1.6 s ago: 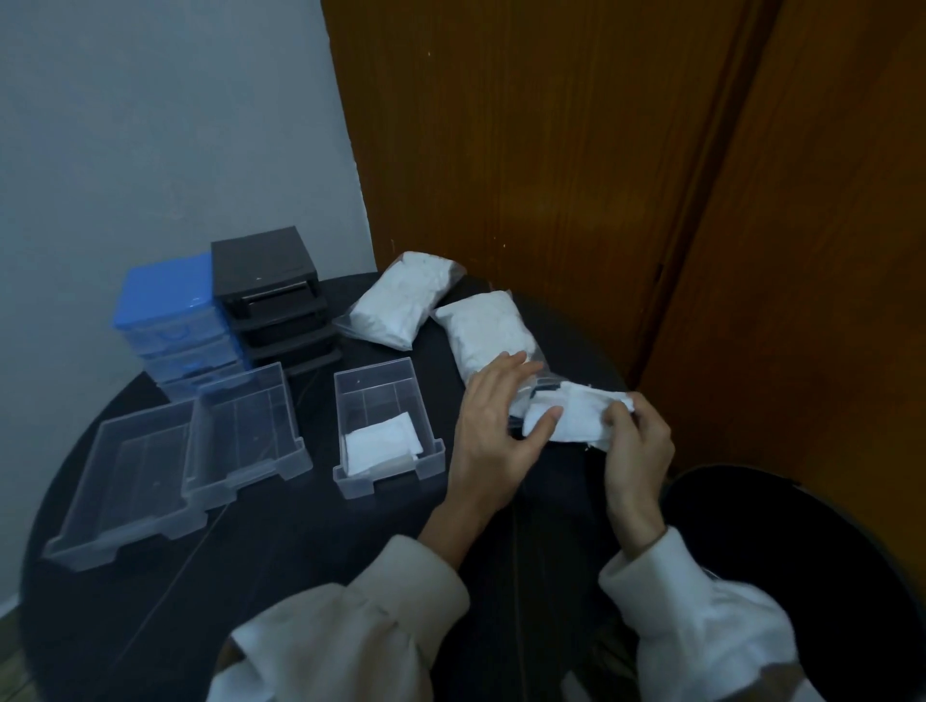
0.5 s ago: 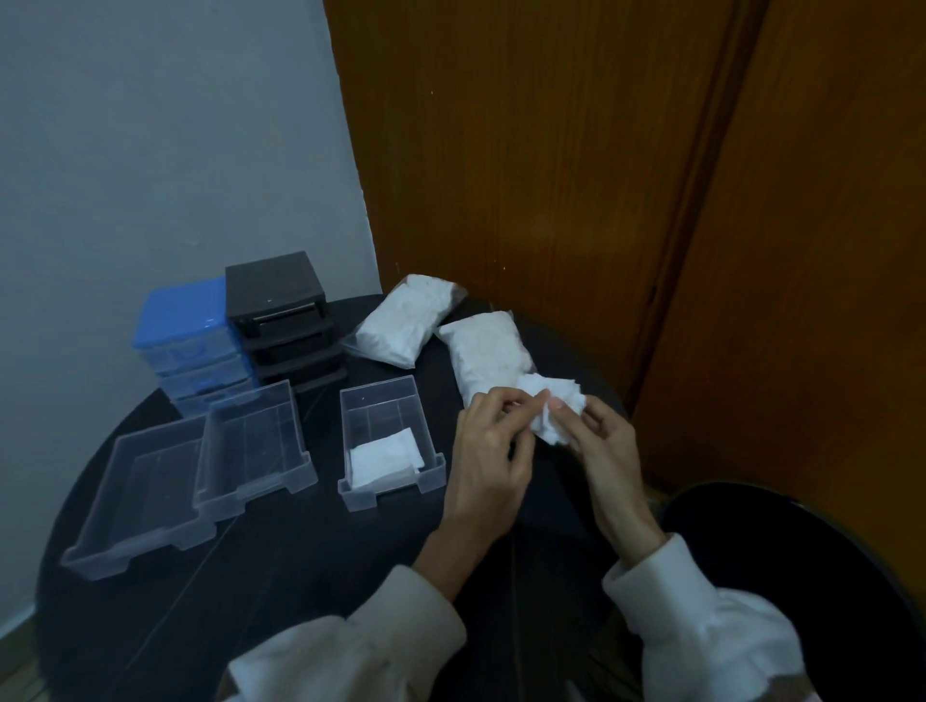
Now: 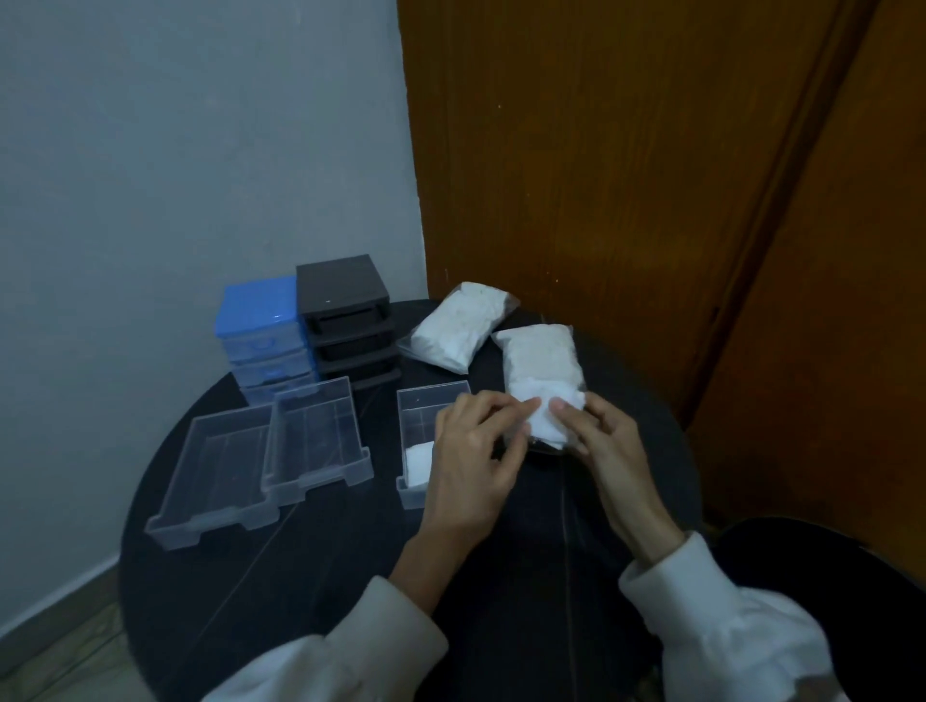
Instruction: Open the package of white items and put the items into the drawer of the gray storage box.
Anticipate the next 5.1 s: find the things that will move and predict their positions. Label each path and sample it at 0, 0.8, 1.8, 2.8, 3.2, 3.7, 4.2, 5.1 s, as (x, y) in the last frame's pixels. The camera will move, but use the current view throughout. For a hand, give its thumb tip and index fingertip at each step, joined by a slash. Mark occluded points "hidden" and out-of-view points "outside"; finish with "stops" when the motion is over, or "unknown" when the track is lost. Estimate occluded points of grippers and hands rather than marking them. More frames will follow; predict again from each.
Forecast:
open plastic bag of white pads: (541, 362) (541, 362) (541, 362) (541, 362) (543, 372) (542, 375) (544, 376) (536, 382)
white cotton pad: (547, 410) (434, 398) (418, 422) (433, 416) stops
white cotton pad: hidden hidden hidden hidden (566, 420) (568, 429) (573, 436) (528, 428)
left hand: (525, 421)/(536, 395) (398, 445)/(398, 395) (408, 440)/(397, 404) (537, 419)/(531, 368) (548, 405)/(550, 383) (560, 418)/(552, 385) (557, 420)/(553, 391) (423, 426)/(442, 394)
right hand: (550, 400)/(543, 389) (450, 383)/(445, 370) (424, 417)/(416, 392) (595, 448)/(581, 427) (563, 426)/(564, 412) (578, 429)/(573, 420) (568, 438)/(578, 426) (553, 417)/(539, 403)

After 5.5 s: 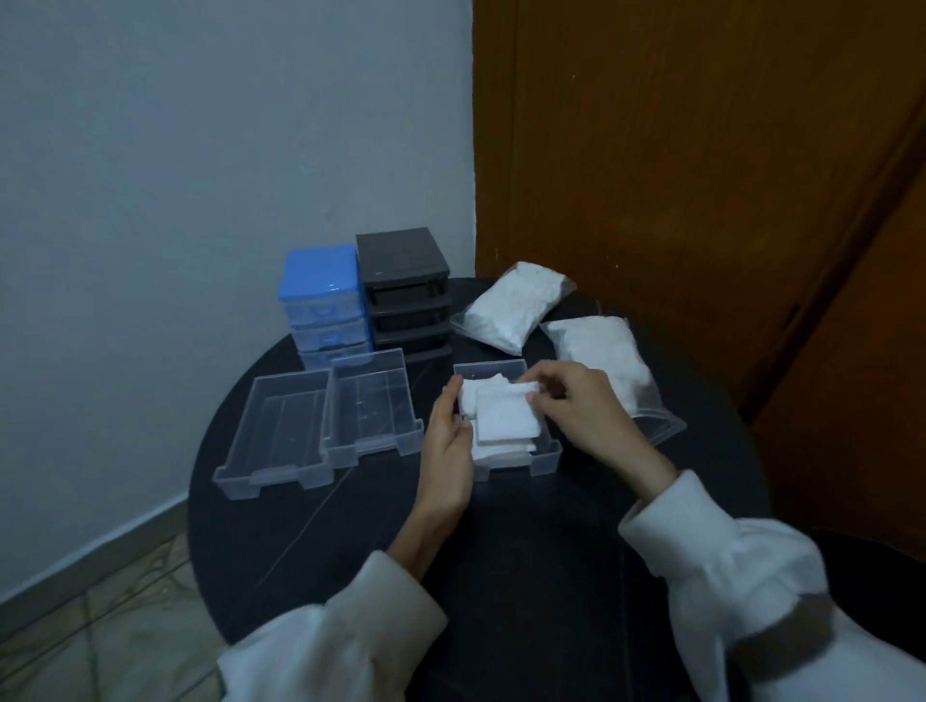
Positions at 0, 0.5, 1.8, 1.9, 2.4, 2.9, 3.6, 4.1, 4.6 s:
white cotton pad: (506, 412) (501, 428) (496, 437) stops
white cotton pad: hidden hidden hidden hidden hidden (620, 419) (632, 435) (674, 404) (512, 373)
left hand: (463, 421)/(460, 378) (463, 425)/(459, 380) (464, 416)/(460, 372) (463, 412)/(467, 363) (630, 431)/(611, 366) (601, 406)/(627, 408) (616, 411)/(623, 374) (623, 424)/(619, 394) (462, 404)/(474, 370)
right hand: (527, 389)/(512, 381) (512, 407)/(500, 396) (492, 454)/(478, 399) (507, 454)/(490, 397) (664, 460)/(645, 432) (626, 425)/(635, 396) (652, 434)/(638, 425) (670, 384)/(677, 374) (532, 351)/(514, 343)

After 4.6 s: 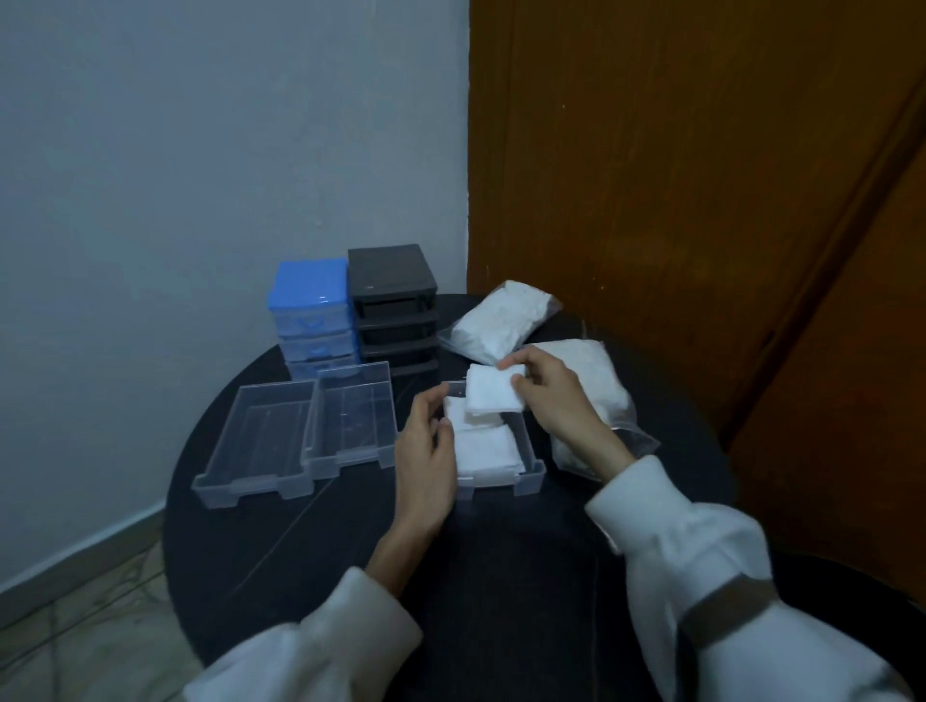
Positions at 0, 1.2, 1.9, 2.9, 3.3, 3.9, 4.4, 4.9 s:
white cotton pad: (495, 389) (472, 406) stops
white cotton pad: hidden hidden hidden (603, 443) (596, 446) (604, 452) (637, 459) (581, 423)
left hand: (444, 418)/(456, 385) (445, 429)/(439, 387) (444, 424)/(447, 382) (596, 429)/(599, 406) (606, 438)/(599, 409) (594, 436)/(591, 406) (588, 438)/(592, 411) (485, 430)/(503, 400)
right hand: (514, 368)/(497, 360) (453, 431)/(445, 390) (485, 429)/(476, 383) (606, 438)/(606, 426) (612, 446)/(610, 427) (604, 446)/(612, 435) (664, 459)/(652, 444) (612, 404)/(615, 380)

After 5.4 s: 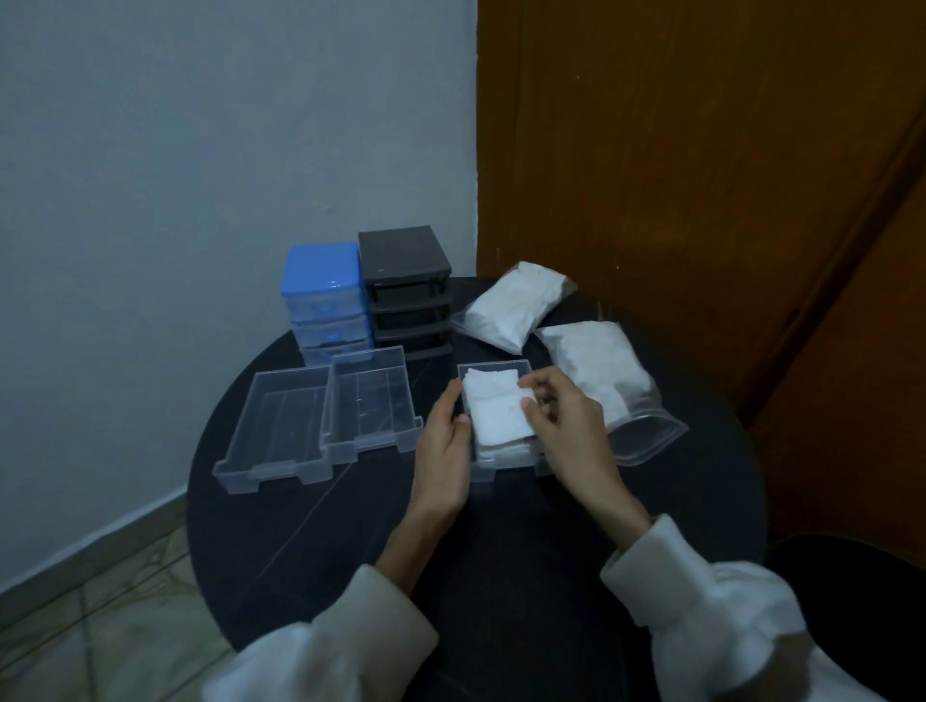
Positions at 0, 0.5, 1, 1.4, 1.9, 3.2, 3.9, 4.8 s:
white cotton pad: (502, 414) (495, 431) (495, 431) (490, 426) (499, 434) stops
white cotton pad: hidden hidden hidden hidden hidden hidden (620, 429) (640, 443)
left hand: (462, 414)/(467, 373) (468, 417)/(472, 374) (467, 416)/(465, 378) (467, 416)/(467, 376) (465, 416)/(463, 379) (616, 419)/(610, 388) (597, 405)/(601, 381) (600, 409)/(603, 384)
right hand: (526, 393)/(517, 380) (521, 415)/(511, 387) (518, 420)/(506, 415) (511, 415)/(504, 412) (491, 474)/(490, 435) (637, 449)/(633, 417) (633, 430)/(634, 409) (664, 445)/(658, 429)

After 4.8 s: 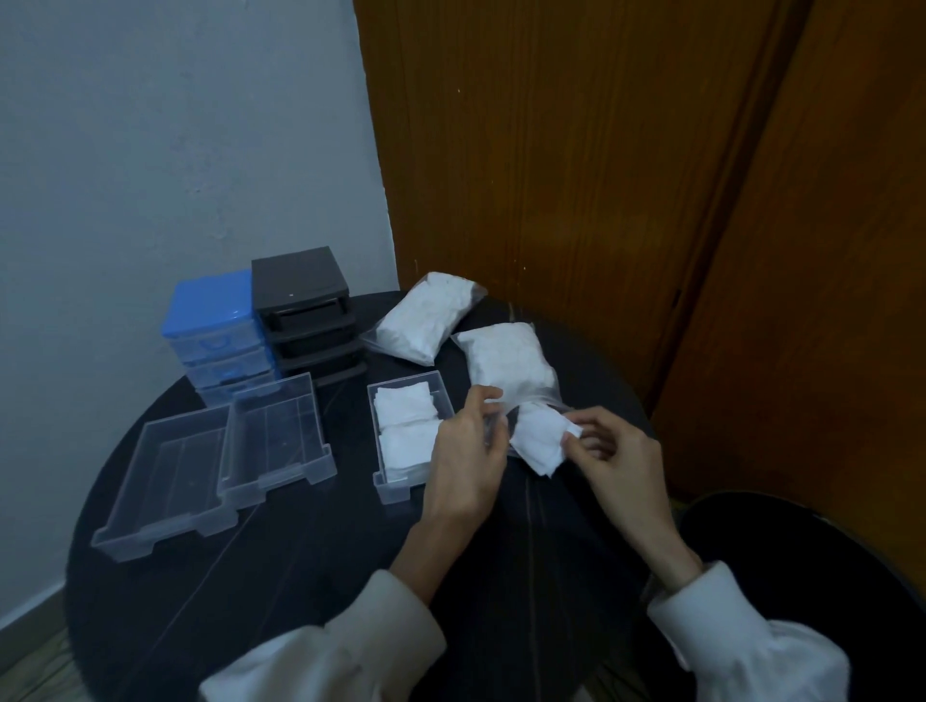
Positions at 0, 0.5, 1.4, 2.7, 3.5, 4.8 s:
white cotton pad: (543, 437) (560, 413) (376, 409) (387, 412) (434, 394) (412, 447)
white cotton pad: hidden hidden hidden hidden (321, 403) (392, 395)
left hand: (502, 410)/(502, 385) (467, 422)/(475, 396) (368, 430)/(354, 402) (378, 428)/(362, 395) (339, 385)/(337, 366) (409, 384)/(418, 372)
right hand: (565, 435)/(556, 421) (584, 412)/(576, 396) (351, 429)/(361, 413) (377, 416)/(367, 406) (432, 377)/(420, 378) (410, 445)/(403, 448)

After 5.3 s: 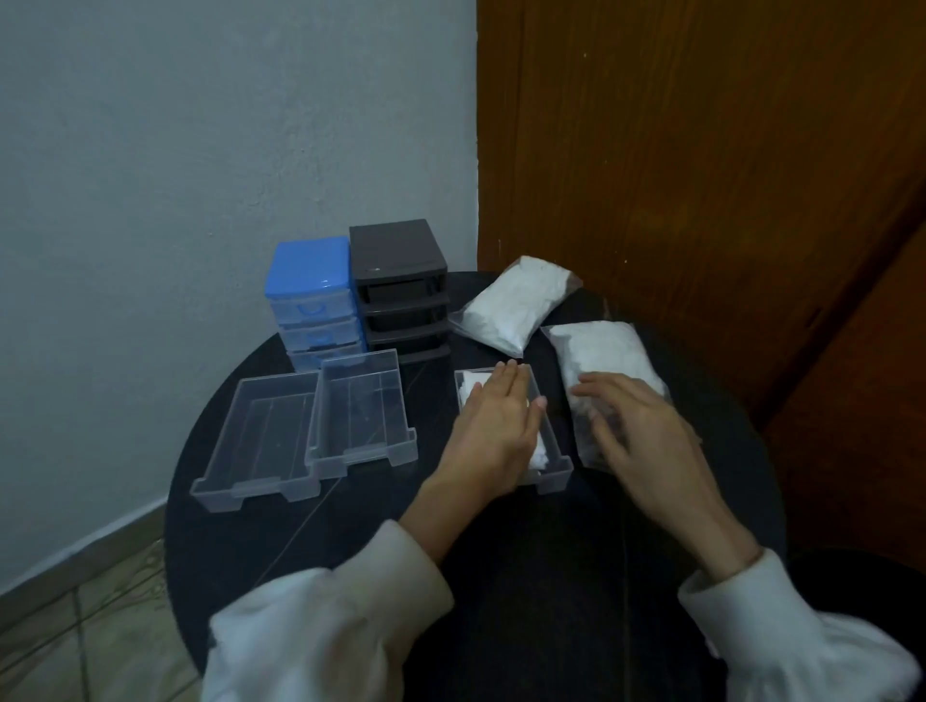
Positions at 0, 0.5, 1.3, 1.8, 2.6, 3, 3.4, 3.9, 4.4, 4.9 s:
open plastic bag of white pads: (609, 365) (609, 365) (609, 365) (622, 379) (662, 392) (656, 395) (651, 416) (652, 439) (642, 415) (654, 438)
clear plastic drawer: (506, 428) (505, 427) (483, 388) stops
left hand: (542, 394)/(526, 359) (534, 412)/(520, 370) (512, 370)/(498, 336) (596, 345)/(585, 312) (654, 418)/(637, 353) (644, 441)/(643, 377) (627, 409)/(637, 411) (619, 404)/(630, 394) (621, 407)/(608, 400) (625, 414)/(625, 421)
right hand: (588, 409)/(568, 383) (583, 419)/(579, 373) (587, 420)/(579, 372) (630, 393)/(621, 358) (678, 404)/(693, 350) (674, 417)/(665, 375) (663, 414)/(657, 411) (666, 411)/(661, 390) (661, 406)/(661, 395) (662, 415)/(666, 422)

